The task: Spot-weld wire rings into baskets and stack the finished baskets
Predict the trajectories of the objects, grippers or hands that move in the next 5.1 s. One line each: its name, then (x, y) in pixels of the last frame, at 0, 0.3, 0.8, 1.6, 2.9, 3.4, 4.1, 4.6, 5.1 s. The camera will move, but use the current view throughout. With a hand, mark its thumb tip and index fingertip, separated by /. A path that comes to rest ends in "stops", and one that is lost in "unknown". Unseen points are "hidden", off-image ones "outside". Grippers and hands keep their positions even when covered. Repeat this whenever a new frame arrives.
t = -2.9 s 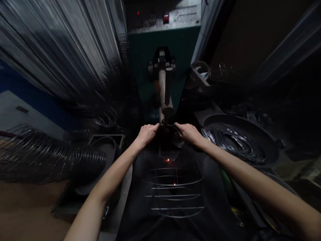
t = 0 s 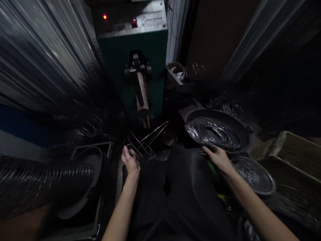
round wire basket: (144, 143) (140, 142) (137, 141) (138, 142) (150, 148) (148, 146) (144, 143) (138, 143) (136, 142)
left hand: (125, 146)/(130, 147) (120, 146)/(126, 146) (120, 144)/(125, 147) (119, 140)/(124, 140) unknown
right hand: (201, 146)/(202, 145) (158, 134)/(161, 136) (149, 133)/(152, 134) (151, 131)/(152, 132) (153, 166)/(153, 162) (250, 171)/(250, 167) (217, 152)/(218, 151) (154, 134)/(157, 135) (150, 134)/(152, 135)

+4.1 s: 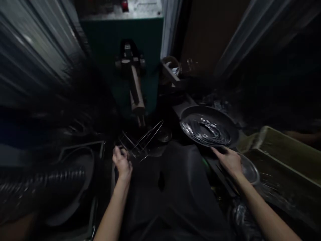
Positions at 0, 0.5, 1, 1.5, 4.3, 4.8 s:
round wire basket: (138, 144) (132, 145) (130, 144) (130, 144) hidden hidden
round wire basket: hidden hidden hidden hidden outside (59, 165)
left hand: (117, 146)/(122, 151) (111, 148)/(117, 152) (109, 144)/(114, 152) (110, 140)/(115, 147) outside outside
right hand: (211, 150)/(211, 148) (150, 134)/(152, 136) (145, 135)/(148, 135) (145, 132)/(147, 133) unknown

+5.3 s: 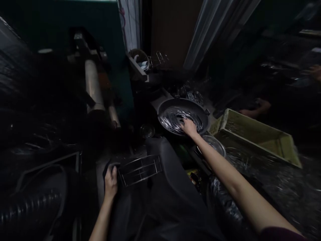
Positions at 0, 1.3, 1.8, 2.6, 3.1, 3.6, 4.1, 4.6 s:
round wire basket: (140, 170) (139, 175) (131, 168) (112, 147) (116, 143) (120, 145) stops
curved wire handle piece: hidden (137, 134) (133, 139) (119, 131) (116, 132) (123, 134) stops
left hand: (115, 169)/(117, 168) (126, 130)/(133, 129) (129, 171)/(114, 159) (113, 147)/(92, 134) unknown
right hand: (180, 125)/(181, 123) (137, 150)/(139, 151) (122, 137)/(126, 138) (105, 119)/(113, 119) (109, 115)/(110, 118) (185, 126)/(185, 123) unknown

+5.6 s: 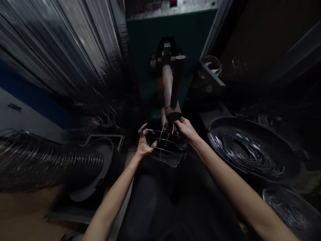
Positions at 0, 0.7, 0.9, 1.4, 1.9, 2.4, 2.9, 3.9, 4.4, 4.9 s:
round wire basket: (167, 147) (166, 146) (165, 147) (186, 197) (176, 184) (177, 188) (172, 181) (175, 162) (169, 147) (167, 143)
left hand: (157, 141)/(147, 125) (154, 138)/(145, 122) (155, 139)/(147, 122) (167, 197)/(168, 181) (194, 164)/(199, 162) (183, 159)/(187, 163) (165, 205)/(171, 191) (166, 167)/(167, 149) (163, 148)/(158, 137) (162, 143)/(157, 130)
right hand: (170, 116)/(171, 118) (168, 117)/(171, 120) (170, 112)/(173, 115) (204, 180)/(200, 165) (174, 141)/(170, 138) (178, 187)/(172, 181) (176, 180)/(175, 179) (170, 138)/(174, 140) (169, 122)/(174, 123) (166, 120)/(175, 120)

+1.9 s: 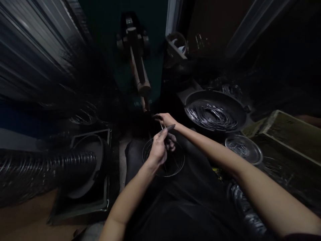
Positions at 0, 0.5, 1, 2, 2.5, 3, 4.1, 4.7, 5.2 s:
round wire basket: (164, 155) (162, 155) (159, 153) (158, 137) (151, 125) (149, 123) (149, 124) (147, 125) (158, 133)
left hand: (168, 129)/(173, 128) (161, 130)/(166, 133) (157, 173)/(160, 161) (152, 142)/(150, 127) (146, 128)/(139, 118) (145, 123)/(137, 113) (141, 122)/(131, 112) (139, 121)/(130, 111) (146, 136)/(146, 124)
right hand: (156, 121)/(152, 119) (162, 153)/(157, 151) (160, 148)/(159, 148) (148, 116)/(153, 118) (144, 102)/(150, 103) (142, 102)/(151, 101) (144, 96)/(150, 99) (144, 98)/(147, 99) (159, 112)/(159, 115)

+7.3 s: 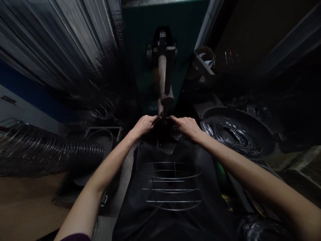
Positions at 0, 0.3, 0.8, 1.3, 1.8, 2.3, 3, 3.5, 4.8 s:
round wire basket: (172, 176) (172, 175) (169, 173) (172, 173) (174, 176) (158, 157) (157, 140) (155, 128) (151, 129)
left hand: (158, 121)/(158, 124) (158, 120)/(157, 124) (154, 121)/(153, 124) (157, 120)/(155, 124) (139, 136)/(144, 136) (141, 154)/(140, 155) (138, 137)/(137, 146) (134, 127)/(133, 131) (133, 124)/(131, 128)
right hand: (177, 123)/(170, 118) (175, 122)/(170, 118) (172, 120)/(173, 122) (177, 120)/(177, 124) (190, 130)/(188, 134) (232, 152)/(226, 149) (252, 166)/(252, 168) (174, 123)/(173, 125) (168, 121)/(169, 123)

